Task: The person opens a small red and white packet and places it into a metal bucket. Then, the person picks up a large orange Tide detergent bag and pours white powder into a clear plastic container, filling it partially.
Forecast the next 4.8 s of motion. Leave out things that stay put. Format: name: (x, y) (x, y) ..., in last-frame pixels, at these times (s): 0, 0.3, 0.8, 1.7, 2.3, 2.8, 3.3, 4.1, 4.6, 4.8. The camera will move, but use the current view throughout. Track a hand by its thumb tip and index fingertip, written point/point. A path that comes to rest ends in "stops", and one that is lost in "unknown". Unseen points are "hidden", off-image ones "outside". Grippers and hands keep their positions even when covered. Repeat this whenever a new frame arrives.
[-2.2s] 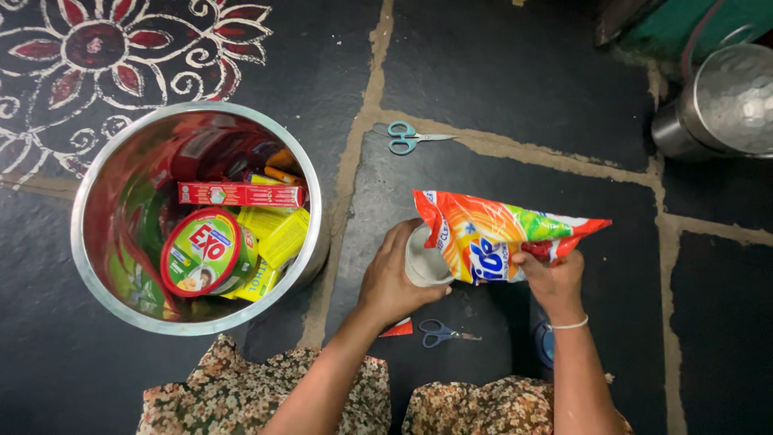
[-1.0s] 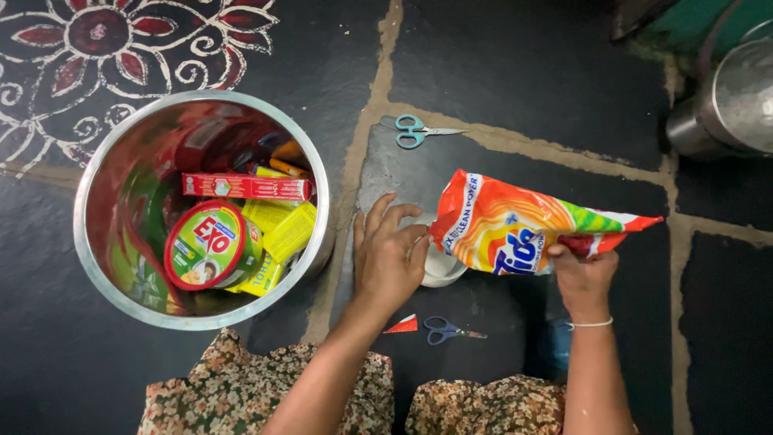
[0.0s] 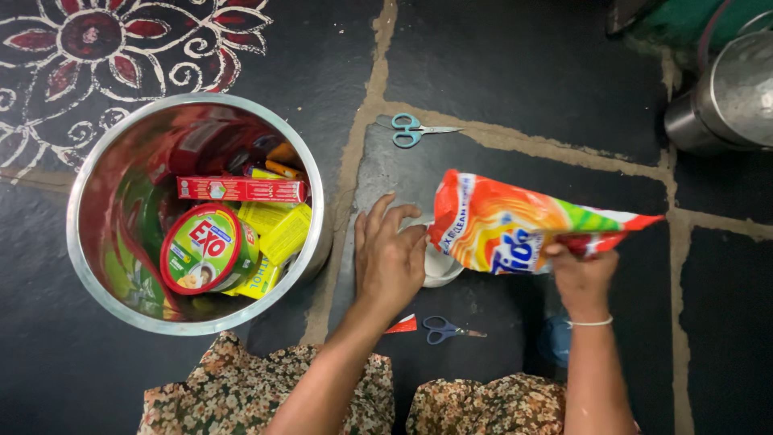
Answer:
orange Tide detergent bag: (524, 225) (528, 226) (514, 228) (525, 231) (535, 232) (536, 234) (527, 234) (543, 236) stops
right hand: (547, 242)/(559, 232) (551, 246)/(562, 231) (542, 249)/(557, 233) (564, 253)/(578, 228) (572, 259)/(595, 228) (578, 262)/(598, 233) (567, 260)/(586, 232) (580, 262)/(604, 234) stops

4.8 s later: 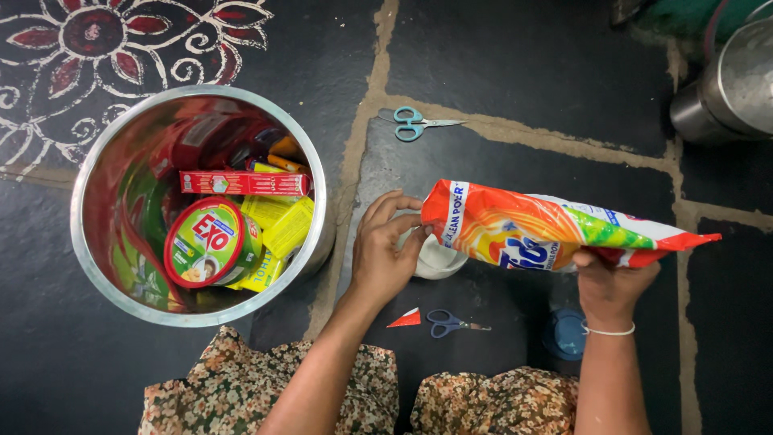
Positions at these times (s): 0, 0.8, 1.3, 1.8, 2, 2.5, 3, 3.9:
orange Tide detergent bag: (543, 227) (522, 225) (543, 229) (524, 227) (538, 229) stops
right hand: (581, 255)/(602, 226) (557, 251)/(574, 228) (577, 257)/(600, 232) (559, 255)/(578, 230) (570, 254)/(590, 230) stops

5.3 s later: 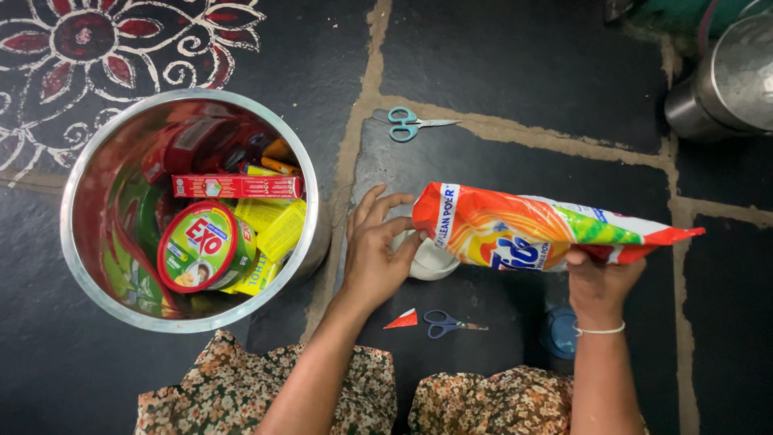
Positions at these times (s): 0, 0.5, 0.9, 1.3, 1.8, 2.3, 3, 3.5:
orange Tide detergent bag: (534, 228) (535, 228) (525, 218) (520, 217) (544, 216) (532, 220) (523, 209) (523, 211)
right hand: (573, 253)/(595, 221) (573, 254)/(599, 221) (541, 259)/(554, 218) (540, 261)/(555, 220) (577, 247)/(598, 221) (569, 254)/(581, 231) (580, 247)/(570, 220) (551, 274)/(563, 228)

